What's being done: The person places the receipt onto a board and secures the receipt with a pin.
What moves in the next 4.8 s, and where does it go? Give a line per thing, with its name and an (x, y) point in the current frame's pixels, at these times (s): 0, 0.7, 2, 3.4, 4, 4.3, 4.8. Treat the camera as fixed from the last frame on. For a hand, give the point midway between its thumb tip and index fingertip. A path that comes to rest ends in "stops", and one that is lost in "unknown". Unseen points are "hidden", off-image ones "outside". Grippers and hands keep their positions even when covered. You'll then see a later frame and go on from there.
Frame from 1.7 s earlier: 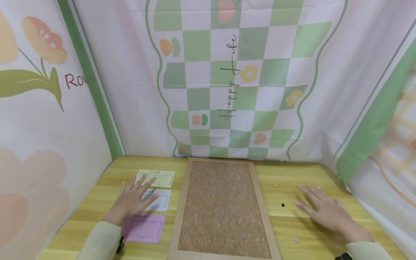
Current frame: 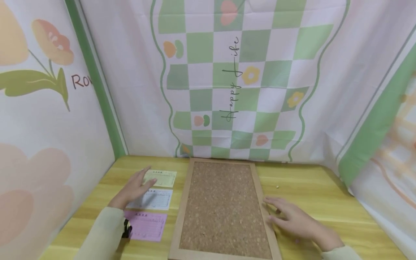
left hand: (162, 172) (158, 170) (155, 173) (155, 176) (155, 179) (152, 174) (149, 173)

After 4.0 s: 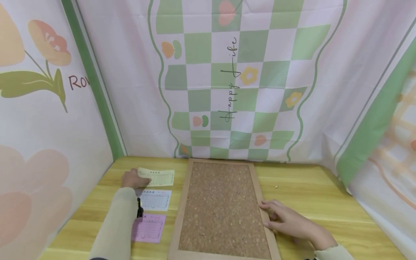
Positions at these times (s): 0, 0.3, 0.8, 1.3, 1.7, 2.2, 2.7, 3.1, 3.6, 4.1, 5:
yellow paper receipt: (156, 178) (157, 178) (156, 178) (156, 177) (156, 175) (156, 174) (155, 171) (156, 170) (157, 168) (161, 166) (174, 166)
left hand: (154, 180) (150, 175) (148, 174) (147, 173) (147, 171) (148, 168) (147, 165) (148, 163) (149, 162) (152, 161) (166, 160)
right hand: (270, 213) (270, 213) (270, 213) (270, 213) (270, 213) (270, 213) (270, 213) (270, 213) (270, 213) (269, 214) (266, 205)

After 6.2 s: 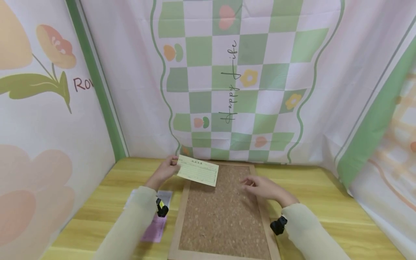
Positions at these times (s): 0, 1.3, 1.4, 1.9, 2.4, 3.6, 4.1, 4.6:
yellow paper receipt: (198, 170) (215, 172) (216, 171) (220, 176) (221, 179) stops
left hand: (189, 162) (206, 165) (207, 165) (210, 171) (211, 175) (211, 178) (213, 179) (215, 179)
right hand: (249, 185) (242, 179) (243, 179) (247, 181) (249, 184) stops

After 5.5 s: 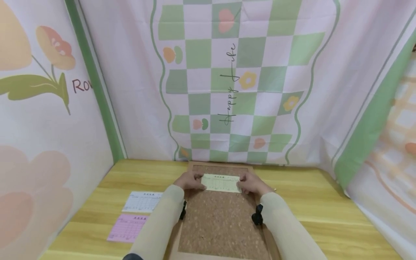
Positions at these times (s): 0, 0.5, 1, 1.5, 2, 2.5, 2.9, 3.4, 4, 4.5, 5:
right hand: (249, 184) (251, 181) (266, 180) (280, 185) (285, 190) stops

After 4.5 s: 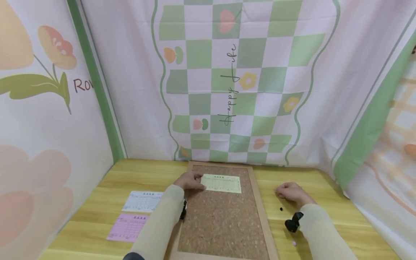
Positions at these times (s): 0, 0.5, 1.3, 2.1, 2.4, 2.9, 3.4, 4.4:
small pale push pin: (276, 191) (275, 190) (261, 182) (236, 177) (228, 177) (221, 176) stops
right hand: (285, 191) (285, 191) (270, 183) (245, 177) (237, 176) (230, 175) stops

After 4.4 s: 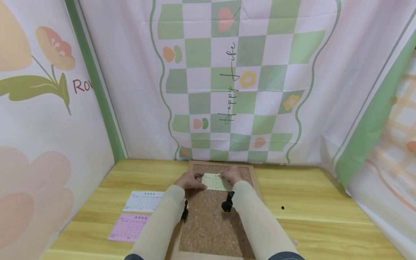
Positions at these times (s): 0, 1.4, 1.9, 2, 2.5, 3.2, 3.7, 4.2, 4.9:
right hand: (230, 175) (231, 175) (233, 174) (232, 174) (232, 175) (232, 174) (235, 173) (245, 179) (255, 185)

